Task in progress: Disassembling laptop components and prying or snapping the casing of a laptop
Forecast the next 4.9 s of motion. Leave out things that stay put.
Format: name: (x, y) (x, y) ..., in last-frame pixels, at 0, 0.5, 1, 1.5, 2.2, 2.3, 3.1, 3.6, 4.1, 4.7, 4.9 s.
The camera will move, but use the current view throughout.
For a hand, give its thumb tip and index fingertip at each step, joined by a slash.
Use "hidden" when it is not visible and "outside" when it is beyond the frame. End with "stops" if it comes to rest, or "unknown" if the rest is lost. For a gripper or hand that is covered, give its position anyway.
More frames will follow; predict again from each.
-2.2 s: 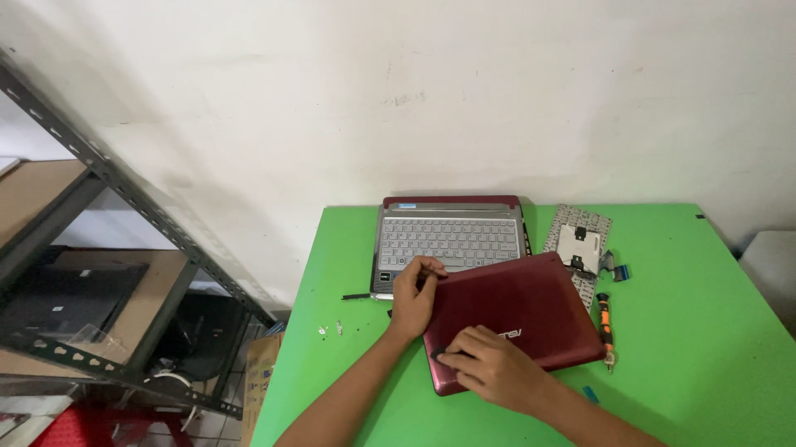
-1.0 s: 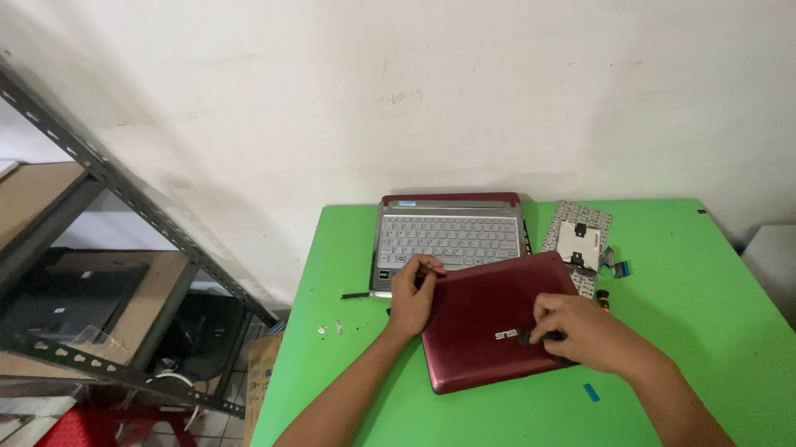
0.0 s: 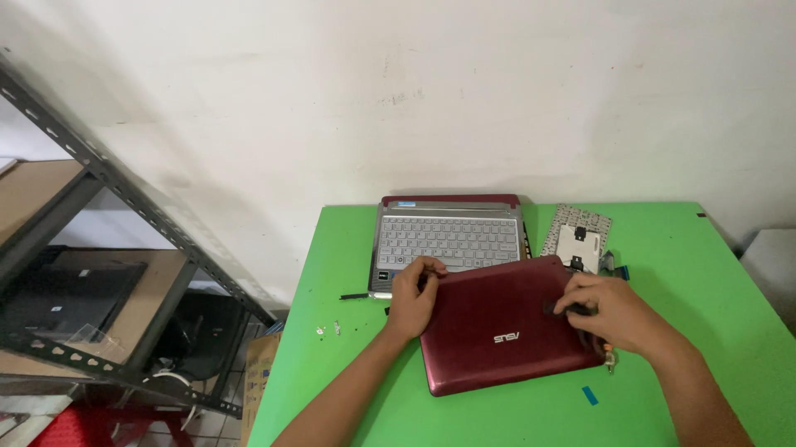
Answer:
small black brush: (566, 308) (463, 301) (434, 275) (524, 276) (480, 312) (488, 300) (447, 322) (510, 275) (488, 291) (453, 330) (485, 294)
left hand: (431, 277)/(444, 269) (428, 270)/(444, 268) (417, 259)/(438, 262) (430, 264)/(438, 266) (433, 271)/(441, 269) stops
right hand: (567, 317)/(552, 313) (465, 316)/(456, 310) (436, 292)/(429, 285) (518, 284)/(511, 276) (472, 314)/(466, 292) (483, 305)/(477, 284) (452, 325)/(441, 310) (507, 281)/(503, 271) (485, 296)/(485, 289) (449, 339)/(444, 321) (480, 303)/(477, 288)

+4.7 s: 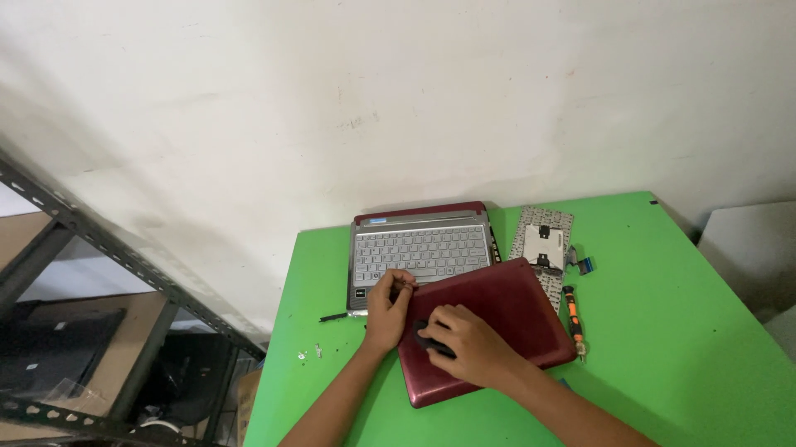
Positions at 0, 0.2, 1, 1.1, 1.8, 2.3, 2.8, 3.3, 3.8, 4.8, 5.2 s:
small black brush: (430, 339) (459, 300) (450, 320) (470, 291) (445, 302) (468, 286) (495, 276) (405, 379) (447, 321) (518, 276) (533, 266)
right hand: (428, 349)/(421, 331) (455, 310)/(451, 295) (445, 323)/(445, 316) (467, 295)/(467, 291) (457, 311)/(432, 305) (463, 310)/(450, 294) (487, 280)/(482, 267) (406, 394)/(394, 392) (445, 325)/(438, 320) (511, 276)/(518, 271) (526, 266)/(534, 266)

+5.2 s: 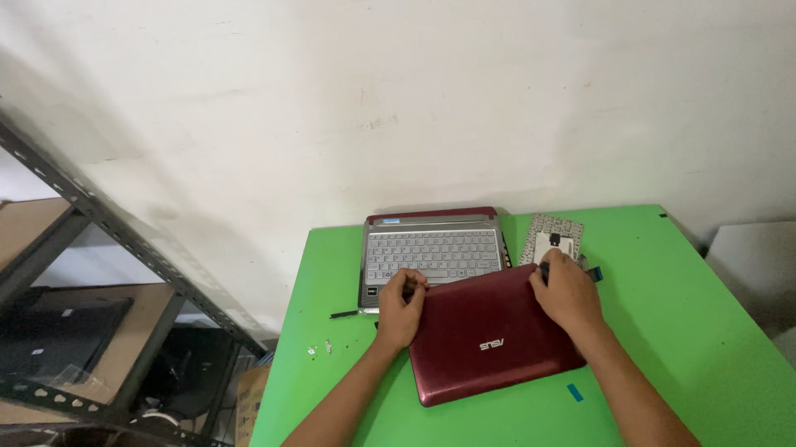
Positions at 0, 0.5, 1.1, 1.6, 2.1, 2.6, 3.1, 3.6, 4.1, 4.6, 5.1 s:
small black brush: (545, 271) (564, 304) (573, 342) (468, 379) (537, 286) (465, 298) (435, 291) (496, 277) (450, 328) (507, 287) (472, 307)
right hand: (538, 270)/(545, 272) (551, 305)/(566, 319) (565, 355)/(583, 353) (454, 394)/(458, 369) (520, 288)/(527, 283) (467, 299)/(465, 293) (446, 303)/(440, 300) (492, 281)/(494, 277) (446, 325)/(445, 319) (503, 290)/(504, 285) (474, 310)/(470, 298)

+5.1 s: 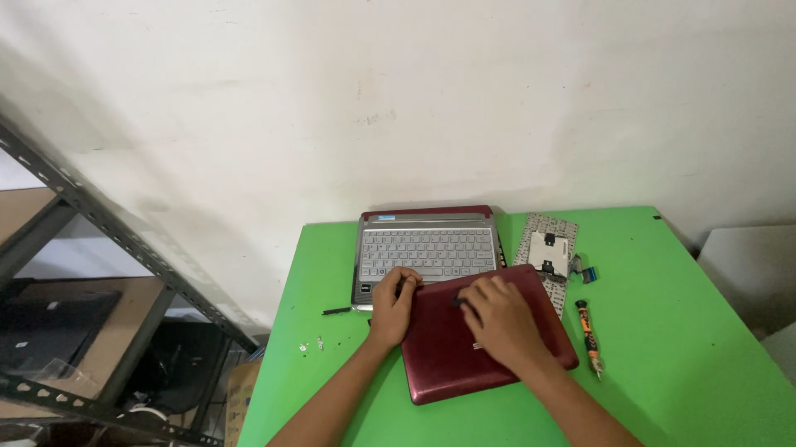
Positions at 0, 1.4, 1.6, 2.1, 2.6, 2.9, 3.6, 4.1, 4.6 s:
small black brush: (464, 304) (431, 346) (429, 352) (501, 279) (415, 364) (507, 268) (424, 340) (471, 281) (500, 279)
left hand: (411, 277)/(421, 281) (410, 274)/(421, 280) (410, 274)/(422, 280) (410, 276)/(421, 281) (410, 277)/(421, 280) (410, 278)/(421, 280) (411, 276)/(421, 280) (410, 276)/(422, 281) (430, 289)/(436, 287)
right hand: (466, 308)/(462, 295) (426, 350)/(424, 346) (427, 358)/(418, 352) (495, 285)/(494, 274) (414, 364)/(407, 354) (504, 273)/(511, 263) (419, 349)/(424, 337) (482, 297)/(470, 291) (496, 279)/(493, 270)

